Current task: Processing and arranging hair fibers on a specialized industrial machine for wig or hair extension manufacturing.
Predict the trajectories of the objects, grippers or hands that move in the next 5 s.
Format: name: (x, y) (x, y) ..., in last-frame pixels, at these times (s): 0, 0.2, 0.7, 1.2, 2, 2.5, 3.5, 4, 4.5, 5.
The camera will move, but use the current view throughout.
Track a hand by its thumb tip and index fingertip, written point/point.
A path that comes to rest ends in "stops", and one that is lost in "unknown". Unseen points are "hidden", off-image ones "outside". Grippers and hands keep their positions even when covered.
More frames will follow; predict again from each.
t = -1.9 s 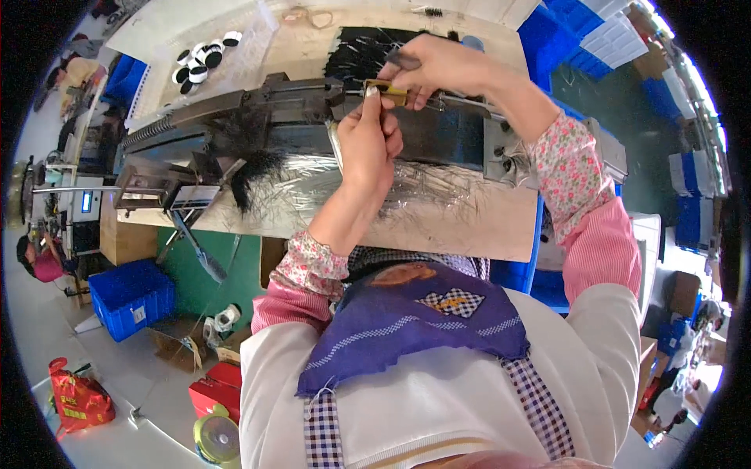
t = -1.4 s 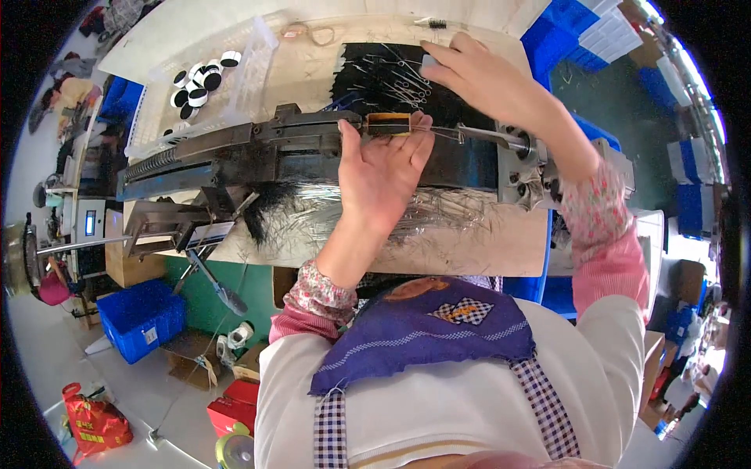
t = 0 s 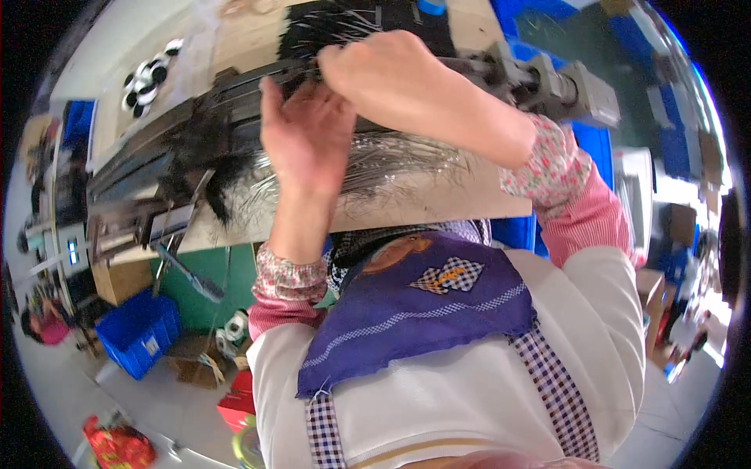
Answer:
yellow bristle holder: hidden (321, 82) (401, 94) (401, 94) (401, 94) (401, 94) (401, 94) (394, 93) (434, 134) (394, 32)
small flat metal comb: hidden hidden (461, 173) (490, 170) (392, 62) (345, 22) (317, 65) (395, 116) (454, 125) (402, 74)
whitish clamp lever handle: (328, 136) (328, 136) (328, 136) (328, 136) (328, 136) (328, 136) (229, 144) (315, 140) stops
blue-gray lever handle: (205, 288) (205, 288) (205, 288) (179, 285) (210, 285) stops
bent brush wire: (390, 63) (390, 63) (390, 63) (390, 63) (363, 63) hidden hidden hidden hidden hidden
bent brush wire: hidden hidden hidden hidden (352, 115) (353, 159) (299, 71) (368, 67) stops
left hand: (265, 79)/(326, 68) (283, 79)/(323, 73) (325, 206)/(342, 170) (198, 287)/(168, 301) (375, 140)/(388, 149) (346, 175)/(345, 186) (233, 113)/(280, 108) (205, 194)/(237, 190) (255, 148)/(277, 142) (343, 70)/(360, 83)
right hand: (350, 79)/(350, 64) (371, 109)/(364, 88) (467, 178)/(463, 163) (478, 174)/(477, 162) (406, 64)/(392, 53) (373, 26)/(367, 19) (319, 76)/(315, 63) (403, 106)/(391, 87) (450, 127)/(454, 116) (414, 23)/(389, 8)

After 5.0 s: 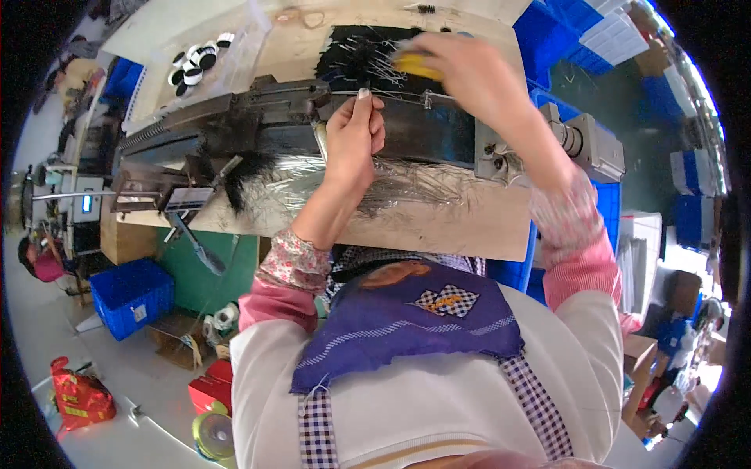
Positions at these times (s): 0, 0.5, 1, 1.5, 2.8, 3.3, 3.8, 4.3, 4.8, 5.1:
yellow bristle holder: (419, 67) (376, 93) (357, 94) (355, 92) hidden (404, 126) (414, 127) stops
small flat metal comb: (418, 106) (378, 60) (366, 86) (369, 85) hidden (458, 205) (481, 204) (486, 174) (400, 104) (407, 123)
whitish clamp lever handle: (322, 141) (322, 141) (322, 141) (322, 141) (322, 141) (322, 141) (322, 141) (322, 141) (322, 141) (261, 144)
blue-gray lever handle: (210, 260) (210, 260) (210, 260) (210, 260) (210, 260) (210, 260) (169, 276) (205, 259) stops
bent brush wire: (393, 96) (393, 96) (393, 96) (393, 96) (393, 96) (393, 96) (393, 96) (393, 96) (370, 96) (375, 101)
bent brush wire: hidden hidden hidden hidden hidden hidden hidden hidden (356, 134) (204, 157)
left hand: (368, 94)/(381, 108) (357, 92)/(392, 102) (315, 101)/(376, 92) (310, 99)/(369, 86) (294, 92)/(345, 97) (394, 129)/(406, 128) (181, 276)/(153, 278) (432, 214)/(415, 135) (365, 152)/(375, 168) (216, 172)/(223, 159)
right hand: (436, 61)/(416, 45) (380, 82)/(379, 83) (391, 85)/(374, 75) (394, 87)/(383, 80) (369, 104)/(370, 94) (461, 212)/(460, 197) (461, 203)/(466, 197) (447, 160)/(442, 150) (417, 106)/(407, 96) (424, 122)/(414, 114)

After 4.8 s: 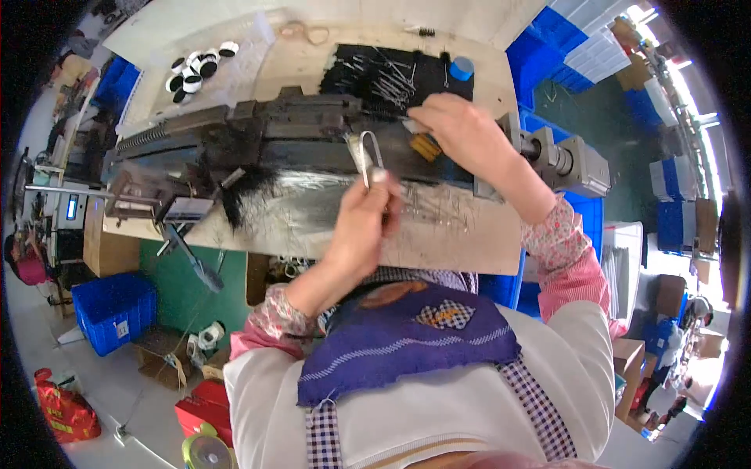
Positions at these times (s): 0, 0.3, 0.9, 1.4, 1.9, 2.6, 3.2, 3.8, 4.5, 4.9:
yellow bristle holder: (425, 147) (425, 147) (425, 147) (425, 147) (426, 141) (462, 220) (391, 112) (382, 115) (377, 113) hidden
small flat metal comb: (414, 125) (421, 145) (407, 112) (372, 106) hidden hidden (405, 78) (379, 95) (380, 96) (367, 117)
whitish clamp lever handle: (358, 156) (276, 156) (262, 159) (301, 146) (351, 168) stops
bent brush wire: (371, 152) (218, 162) (389, 112) (357, 107) (406, 115) stops
left hand: (383, 171)/(393, 187) (230, 182)/(241, 168) (376, 128)/(380, 122) (292, 122)/(339, 127) (220, 187)/(243, 191) (402, 118)/(411, 134) (376, 114)/(399, 128) (331, 115)/(388, 104) (326, 108)/(389, 105) (313, 117)/(369, 111)
right hand: (431, 129)/(422, 118) (437, 144)/(429, 136) (402, 126)/(401, 111) (366, 113)/(365, 104) (445, 155)/(436, 132) (469, 214)/(473, 204) (399, 100)/(387, 95) (404, 112)/(391, 96) (403, 98)/(393, 92) (383, 120)/(376, 105)

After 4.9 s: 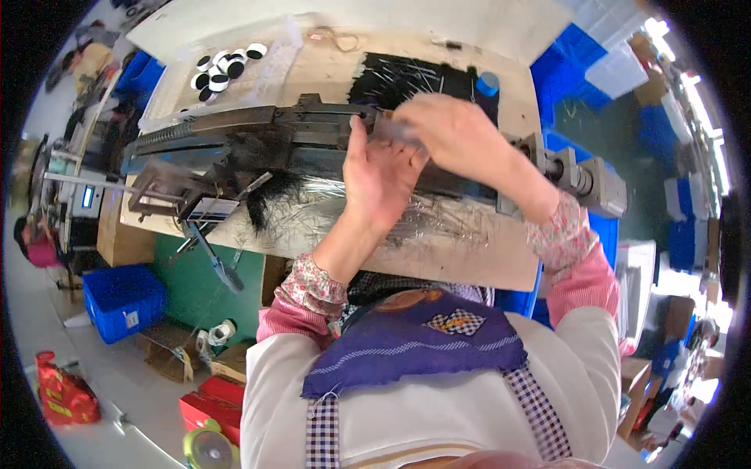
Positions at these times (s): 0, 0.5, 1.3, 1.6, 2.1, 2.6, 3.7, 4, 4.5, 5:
small flat metal comb: (395, 129) (441, 178) (486, 235) (557, 213) (500, 162) (442, 142) (392, 119) (384, 124) (457, 149) hidden
whitish clamp lever handle: (379, 178) (379, 178) (379, 178) (379, 178) (379, 178) (349, 144) (295, 165) (367, 175) stops
blue-gray lever handle: (229, 277) (229, 277) (229, 277) (183, 264) (231, 273) stops
bent brush wire: hidden hidden hidden hidden hidden hidden (390, 118) (379, 121) (413, 129) (413, 129)
left hand: (343, 126)/(398, 124) (363, 112)/(402, 116) (236, 242)/(205, 225) (200, 276)/(167, 277) (397, 231)/(396, 223) (330, 148)/(346, 156) (340, 174)/(375, 190) (391, 174)/(383, 169) (246, 183)/(264, 186) (470, 164)/(472, 180)
right hand: (411, 133)/(404, 118) (422, 138)/(420, 120) (476, 236)/(482, 223) (535, 198)/(540, 197) (468, 158)/(465, 146) (461, 145)/(449, 130) (391, 124)/(387, 112) (391, 128)/(385, 120) (466, 158)/(466, 137) (439, 170)/(446, 165)

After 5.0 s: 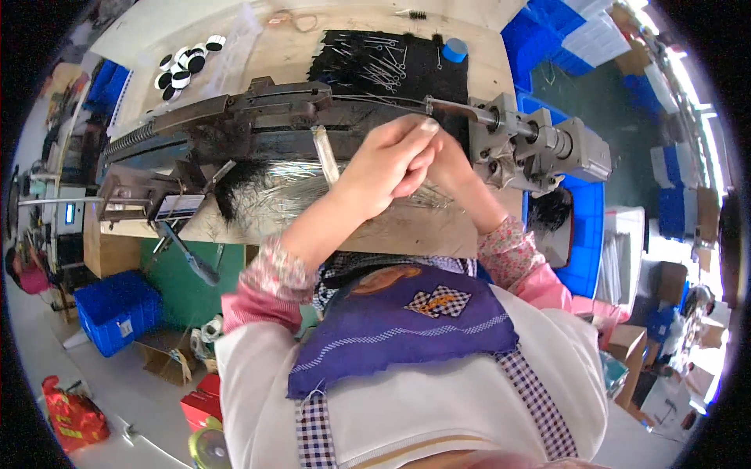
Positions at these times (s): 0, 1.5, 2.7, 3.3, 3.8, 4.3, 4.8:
yellow bristle holder: hidden (353, 94) (347, 93) (383, 112) (414, 134) stops
small flat metal comb: hidden hidden hidden hidden hidden (458, 162) (406, 141)
left hand: (433, 130)/(436, 147) (317, 98)/(381, 93) (302, 107)/(349, 109) (364, 120)/(377, 116) (307, 182)/(303, 168) (250, 203)/(192, 199) (342, 174)/(333, 169)
right hand: (406, 141)/(414, 135) (380, 119)/(357, 94) (385, 113)/(384, 95) (450, 214)/(447, 196) (455, 211)/(464, 200) (446, 176)/(450, 162) (377, 109)/(382, 99)

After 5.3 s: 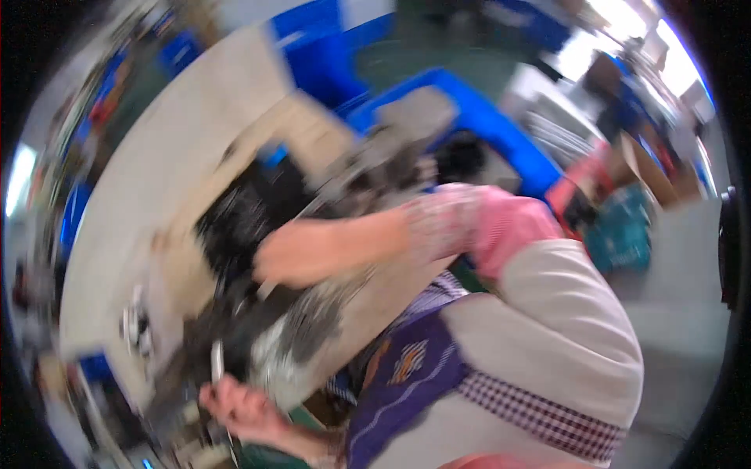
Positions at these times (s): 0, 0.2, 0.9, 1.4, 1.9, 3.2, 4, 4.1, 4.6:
yellow bristle holder: (297, 260) (297, 260) (297, 260) (297, 260) (302, 247) (254, 260) (260, 259) (251, 267) (241, 282)
small flat metal comb: (266, 288) (235, 231) (239, 275) (236, 280) hidden (239, 232) (240, 230) (242, 238) (236, 265)
whitish clamp lever handle: (217, 363) (228, 367) (237, 345) (245, 328) (257, 338) (257, 338) (257, 338) (257, 338) hidden
left hand: (202, 398)/(212, 403) (276, 386)/(291, 386) (212, 321)/(211, 312) (249, 319)/(269, 306) (223, 395)/(237, 384) (251, 272)/(267, 270) (241, 276)/(268, 246) (233, 283)/(259, 241) (223, 313)/(247, 267)
right hand: (282, 281)/(275, 275) (253, 224)/(246, 223) (238, 284)/(229, 279) (237, 289)/(232, 279) (303, 240)/(291, 224) (248, 248)/(242, 248) (253, 251)/(250, 252) (250, 255)/(243, 255) (248, 250)/(236, 252)

